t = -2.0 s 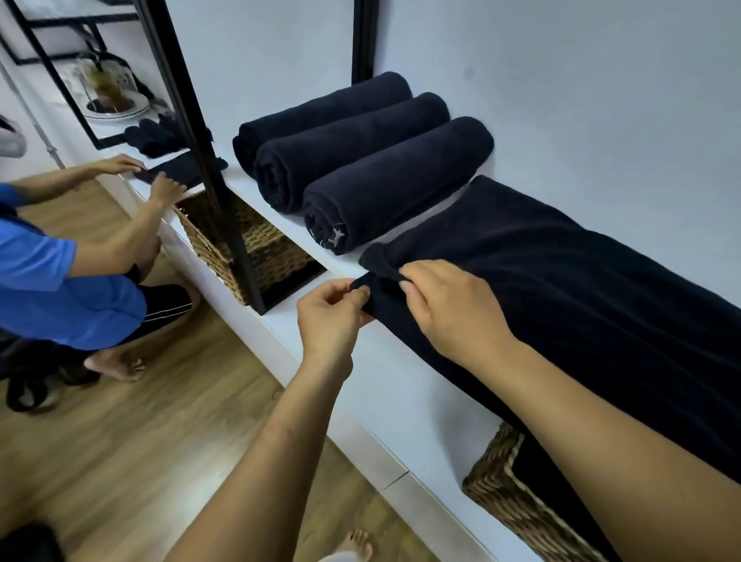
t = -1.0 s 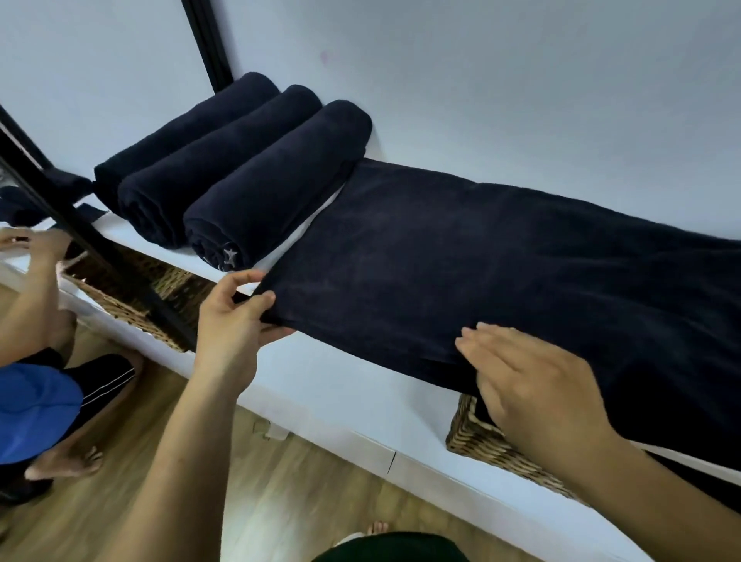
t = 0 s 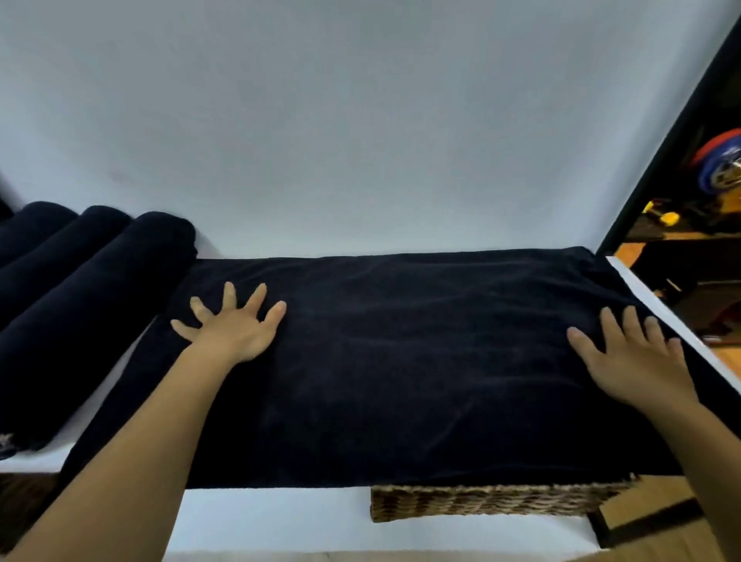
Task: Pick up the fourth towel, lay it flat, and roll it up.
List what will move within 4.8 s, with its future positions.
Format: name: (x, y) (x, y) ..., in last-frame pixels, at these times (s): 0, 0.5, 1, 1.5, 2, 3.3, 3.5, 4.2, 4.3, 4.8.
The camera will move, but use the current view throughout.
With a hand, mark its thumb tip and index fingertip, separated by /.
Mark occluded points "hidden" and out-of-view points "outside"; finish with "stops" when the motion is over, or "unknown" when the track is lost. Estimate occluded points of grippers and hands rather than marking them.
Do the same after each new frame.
navy towel with white logo: (399, 371) (399, 371) (399, 371) (395, 374) (391, 378) (418, 352) (437, 357) (455, 366) (460, 366) (463, 370)
left hand: (283, 301)/(259, 284) (385, 294)/(364, 263) (330, 300)/(300, 275) (334, 300)/(312, 274) (358, 290)/(349, 269) (589, 327)/(582, 290) (591, 318)/(567, 281) (568, 275)/(561, 273) (563, 273)/(563, 279) (566, 263)/(572, 266)
right hand: (574, 331)/(606, 312) (537, 279)/(556, 260) (546, 285)/(548, 262) (492, 302)/(495, 276) (440, 293)/(448, 270) (578, 380)/(578, 343) (634, 436)/(629, 400) outside outside outside

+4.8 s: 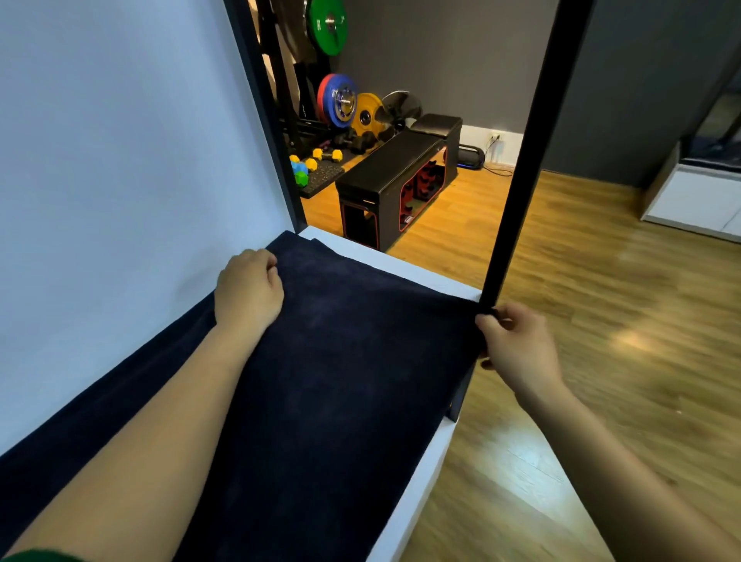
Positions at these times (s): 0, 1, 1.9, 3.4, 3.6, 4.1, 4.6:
navy towel with white logo: (266, 440) (291, 410) (274, 421) (281, 421) (282, 419) (287, 417) (281, 419)
left hand: (271, 266)/(280, 263) (316, 261)/(325, 253) (279, 268)/(293, 263) (305, 261)/(308, 247) (305, 264)/(328, 261) (294, 256)/(296, 265) (306, 267)/(322, 243)
right hand: (480, 318)/(473, 325) (471, 326)/(475, 320) (456, 363)/(461, 366) (417, 326)/(423, 307) (418, 329)/(425, 311) (420, 317)/(419, 302) (395, 323)/(407, 302)

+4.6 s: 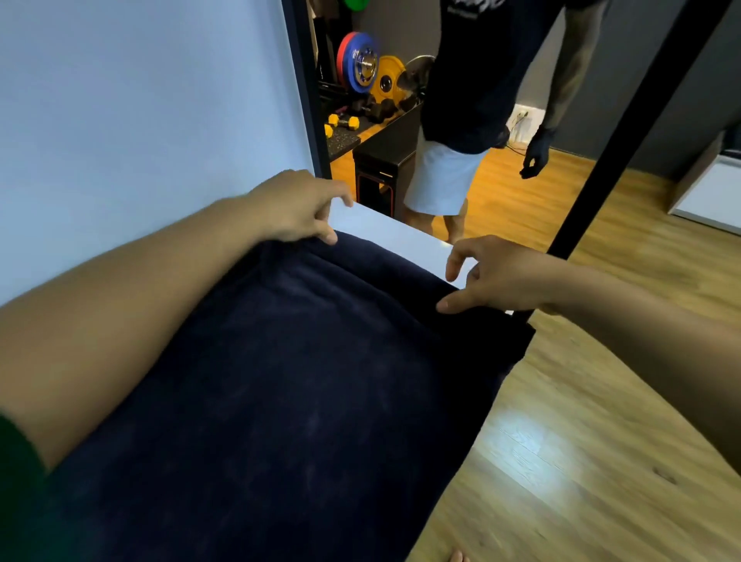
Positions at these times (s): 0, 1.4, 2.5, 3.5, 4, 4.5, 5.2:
navy towel with white logo: (301, 400) (295, 394) (304, 378) (357, 331) (322, 350) (335, 348) (352, 327)
left hand: (334, 238)/(353, 213) (323, 256)/(336, 244) (287, 280)/(308, 248) (387, 208)/(406, 194) (301, 297)/(323, 255) (350, 228)/(353, 237) (362, 237)/(381, 205)
right hand: (434, 308)/(448, 286) (394, 293)/(418, 278) (340, 397)/(376, 332) (404, 271)/(438, 247) (319, 385)/(364, 304) (353, 333)/(397, 294) (378, 306)/(420, 234)

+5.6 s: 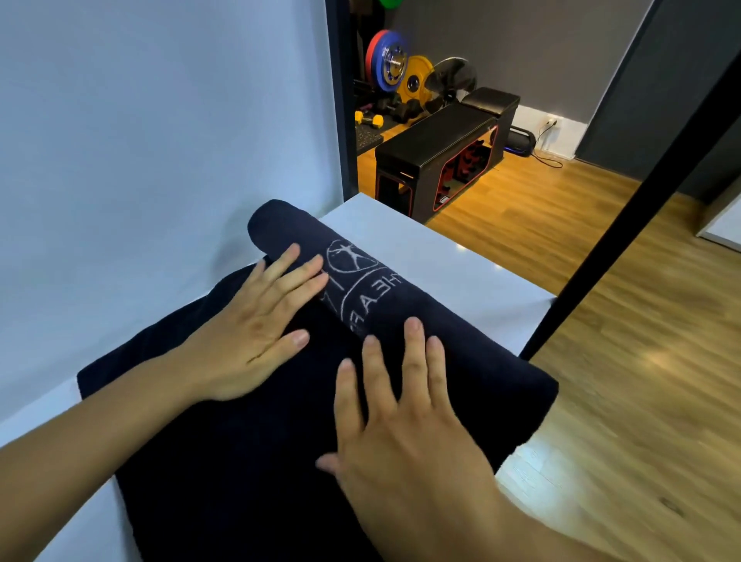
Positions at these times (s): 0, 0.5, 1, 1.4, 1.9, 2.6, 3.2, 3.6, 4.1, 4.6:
navy towel with white logo: (359, 342) (375, 327) (408, 302) (388, 319) (388, 319) (410, 298) (390, 330) (390, 307) (312, 380) (296, 473)
left hand: (304, 326)/(323, 275) (378, 229)/(398, 214) (383, 232)/(406, 206) (306, 312)/(323, 267) (325, 260)/(333, 215) (390, 236)/(410, 217) (354, 240)/(364, 235) (380, 228)/(394, 228) (284, 364)/(295, 330) outside/(229, 526)
right hand: (348, 431)/(376, 347) (398, 335)/(427, 273) (414, 310)/(449, 233) (348, 410)/(368, 340) (379, 345)/(411, 258) (399, 323)/(426, 243) (379, 348)/(416, 283) (387, 343)/(421, 273) (393, 389)/(360, 289) (375, 396)/(328, 323)

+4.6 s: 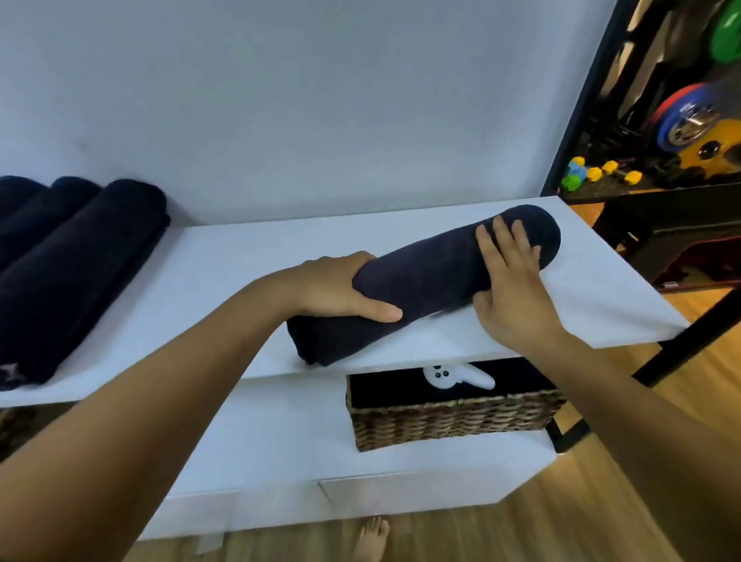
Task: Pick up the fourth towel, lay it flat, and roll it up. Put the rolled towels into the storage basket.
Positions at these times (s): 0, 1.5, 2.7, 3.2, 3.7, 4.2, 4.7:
navy towel with white logo: (426, 282) outside outside (84, 405) outside stops
left hand: (404, 317)/(390, 276) outside outside outside outside outside outside
right hand: (486, 291)/(483, 230) outside outside outside/(26, 418) outside outside outside/(46, 284)

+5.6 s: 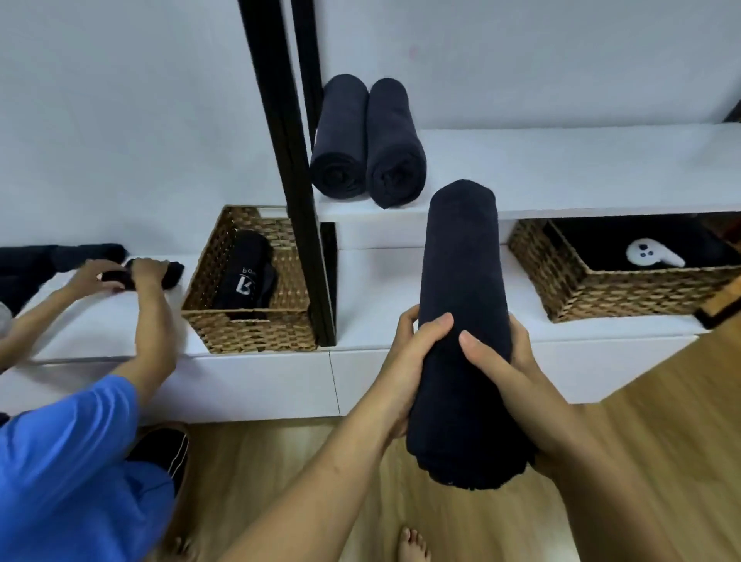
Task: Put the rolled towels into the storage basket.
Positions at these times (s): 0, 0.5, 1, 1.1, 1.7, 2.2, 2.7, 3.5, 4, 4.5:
navy towel with white logo: (244, 276) (244, 276) (244, 276) (242, 273) (253, 286) (245, 283) (229, 264) (234, 269) stops
rolled navy towel: (465, 336) (235, 386) (253, 256) (264, 259) (277, 273) (273, 274) (256, 262) (269, 271) stops
rolled navy towel: (394, 141) (394, 141) hidden hidden hidden hidden hidden (394, 141) (415, 191) (376, 405)
left hand: (448, 323)/(437, 314) (211, 368)/(233, 361) (202, 276)/(206, 276) (214, 283)/(215, 279) (249, 299)/(227, 286) (243, 308)/(228, 280) (226, 285)/(215, 269) (328, 218)/(331, 215) (409, 194)/(404, 208) (369, 408)/(377, 393)
right hand: (451, 337)/(472, 305) (214, 387)/(243, 345) (240, 257)/(273, 238) (253, 254)/(283, 239) (260, 295)/(291, 272) (260, 303)/(281, 277) (242, 280)/(258, 259) (369, 130)/(405, 118) (404, 208)/(434, 161) (374, 454)/(401, 388)

